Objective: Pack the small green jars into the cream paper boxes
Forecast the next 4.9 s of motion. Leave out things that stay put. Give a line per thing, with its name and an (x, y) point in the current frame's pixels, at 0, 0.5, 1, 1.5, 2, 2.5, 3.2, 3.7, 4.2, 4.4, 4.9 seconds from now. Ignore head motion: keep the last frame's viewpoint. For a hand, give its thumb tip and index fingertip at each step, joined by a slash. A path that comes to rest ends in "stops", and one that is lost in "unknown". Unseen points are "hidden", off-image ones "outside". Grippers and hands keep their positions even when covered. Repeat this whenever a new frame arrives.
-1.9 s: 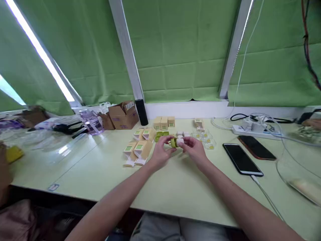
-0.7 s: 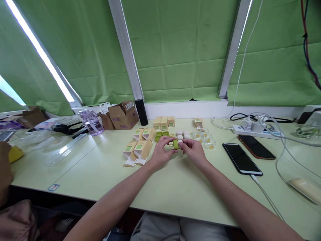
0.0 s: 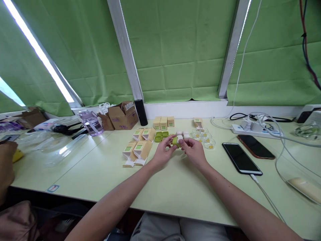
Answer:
left hand: (178, 145)/(176, 136) (173, 142)/(178, 142) (176, 143)/(179, 136) (177, 141)/(177, 135) (177, 142)/(177, 135) (179, 144)/(179, 137) (179, 144)/(178, 136) (177, 143)/(176, 134) (171, 139)/(171, 134) (172, 142)/(172, 134) (174, 147)/(177, 135)
right hand: (179, 139)/(179, 145) (177, 148)/(175, 141) (179, 146)/(176, 140) (177, 146)/(174, 139) (178, 146)/(175, 139) (179, 146)/(175, 141) (178, 146)/(175, 140) (180, 146)/(177, 137) (180, 143)/(182, 135) (182, 139)/(183, 134) (182, 138)/(183, 138)

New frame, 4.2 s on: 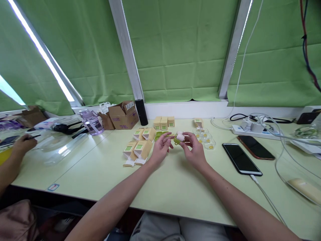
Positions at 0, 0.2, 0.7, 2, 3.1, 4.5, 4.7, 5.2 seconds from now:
green jar lid: (177, 140) (179, 139) (179, 140) (171, 136) (167, 136) (170, 137) (171, 138) (172, 139)
small white jar insert: (181, 137) (183, 136) (183, 138) hidden (172, 137) (174, 139) (175, 139) (176, 141)
small clear jar with yellow sticker: (210, 144) (210, 144) (210, 144) hidden (179, 153) (181, 143) stops
left hand: (172, 138)/(172, 134) (173, 142)/(172, 134) (174, 147)/(178, 135) (172, 137)/(172, 137) (169, 135)/(169, 139) (170, 136)/(171, 142) (171, 137)/(172, 141) (174, 138)/(174, 141)
right hand: (180, 142)/(183, 135) (182, 139)/(184, 134) (183, 138)/(183, 138) (212, 144)/(211, 142) (182, 159)/(178, 147) (182, 142)/(184, 139) (182, 142)/(184, 139) (186, 139)/(183, 138)

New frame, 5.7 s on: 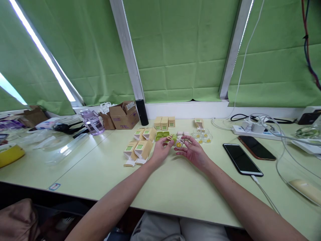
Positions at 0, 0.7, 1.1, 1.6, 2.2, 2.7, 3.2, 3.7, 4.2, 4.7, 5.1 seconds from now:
green jar lid: (174, 139) (175, 144) (176, 145) (178, 142) (179, 140) (182, 138) (181, 139) (178, 142) (176, 144) (181, 152) (183, 154)
small clear jar with yellow sticker: (179, 143) (179, 146) (179, 146) (179, 145) (181, 142) (184, 140) (183, 141) (180, 144) (177, 148) (181, 156) (183, 159)
left hand: (175, 140)/(175, 141) (176, 143)/(177, 143) (176, 143)/(175, 141) (177, 146)/(175, 138) (176, 144)/(175, 137) (172, 141)/(172, 138) (174, 141)/(173, 137) (180, 148)/(174, 135) (178, 151)/(177, 141) (183, 159)/(183, 149) (185, 163)/(185, 153)
right hand: (185, 142)/(183, 139) (176, 151)/(179, 141) (176, 151)/(179, 141) (178, 146)/(181, 139) (181, 142)/(181, 136) (190, 138)/(187, 136) (187, 140)/(187, 134) (181, 147)/(187, 134) (188, 138)/(188, 133) (199, 126)/(199, 125) (198, 126)/(200, 126)

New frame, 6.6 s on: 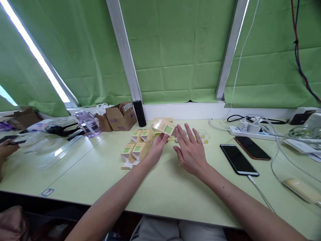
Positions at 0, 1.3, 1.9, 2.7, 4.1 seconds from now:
cream paper box: (164, 127) (180, 143) (171, 134) (174, 139) (177, 139)
left hand: (168, 133)/(171, 133) (170, 146)/(176, 143) (173, 143)/(167, 132) (172, 139)/(163, 130) (177, 145)/(174, 135)
right hand: (176, 146)/(175, 128) (193, 141)/(190, 135) (192, 142)/(189, 135) (187, 146)/(181, 136) (184, 145)/(181, 136)

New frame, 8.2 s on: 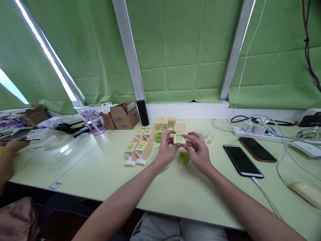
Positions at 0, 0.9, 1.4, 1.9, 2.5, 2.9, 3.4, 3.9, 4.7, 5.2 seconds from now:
green jar lid: (185, 157) (185, 157) (185, 157) (185, 156) (185, 153) (184, 152) (186, 146) (188, 138) (184, 140) (181, 144)
small clear jar with yellow sticker: (185, 162) (185, 162) (185, 162) (183, 161) (184, 158) (184, 158) (185, 150) (186, 142) (181, 143) (180, 147)
cream paper box: (179, 135) (181, 131) (174, 132) (169, 137) (173, 145) (173, 145) (174, 145) (180, 150) stops
left hand: (181, 143)/(175, 134) (181, 143)/(177, 131) (177, 139)/(174, 132) (174, 140)/(167, 134) (172, 142)/(166, 135) (170, 138)/(169, 137) (170, 141)/(170, 134) (177, 144)/(177, 137) (173, 147)/(176, 138) (172, 149)/(176, 138)
right hand: (185, 144)/(184, 136) (183, 145)/(182, 135) (182, 152)/(179, 135) (183, 154)/(180, 149) (185, 158)/(184, 152) (186, 157)/(185, 153) (187, 151)/(185, 145) (188, 143)/(188, 134) (185, 145)/(184, 138) (183, 149)/(182, 143)

